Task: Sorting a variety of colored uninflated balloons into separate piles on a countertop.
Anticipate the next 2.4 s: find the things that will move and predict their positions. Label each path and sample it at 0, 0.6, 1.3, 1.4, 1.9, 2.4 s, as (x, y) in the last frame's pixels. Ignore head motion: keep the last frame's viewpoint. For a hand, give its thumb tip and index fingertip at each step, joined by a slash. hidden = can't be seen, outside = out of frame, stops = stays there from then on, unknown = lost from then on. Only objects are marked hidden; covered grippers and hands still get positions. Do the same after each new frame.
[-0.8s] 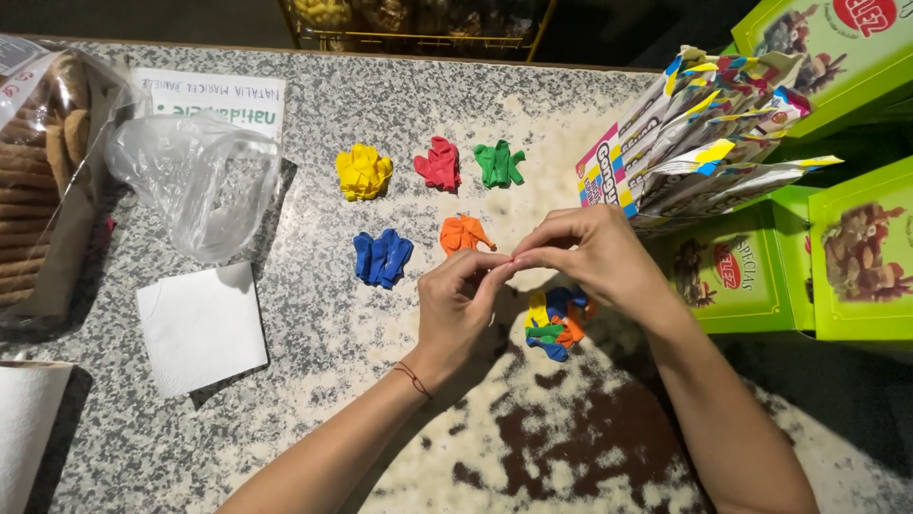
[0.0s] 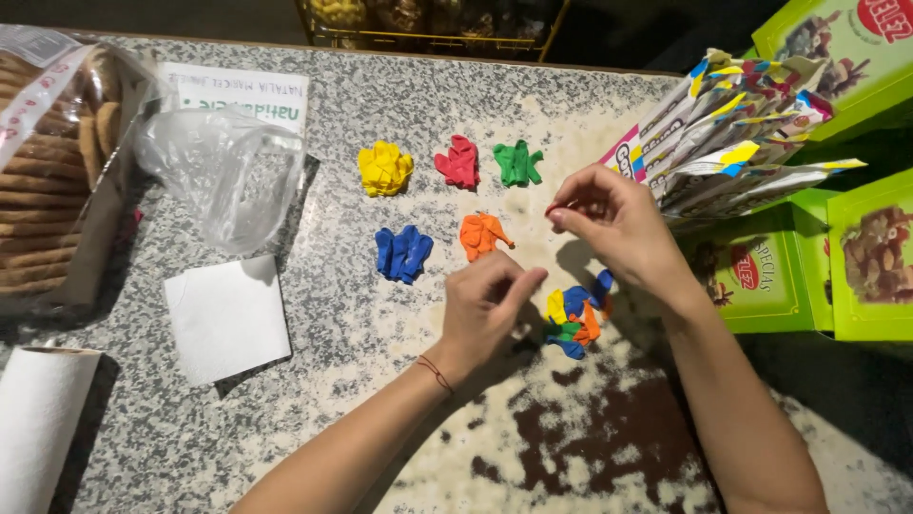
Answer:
red balloon: (553, 210) (452, 157) (459, 160) stops
left hand: (543, 276)/(529, 295) (550, 289)/(519, 326) (535, 275)/(517, 322) (531, 266)/(511, 319) (518, 254)/(518, 312) (554, 270)/(556, 266)
right hand: (552, 219)/(557, 195) (453, 161)/(452, 129) (534, 194)/(538, 174) (559, 241)/(555, 223) (546, 314)/(559, 298) (554, 270)/(547, 262)

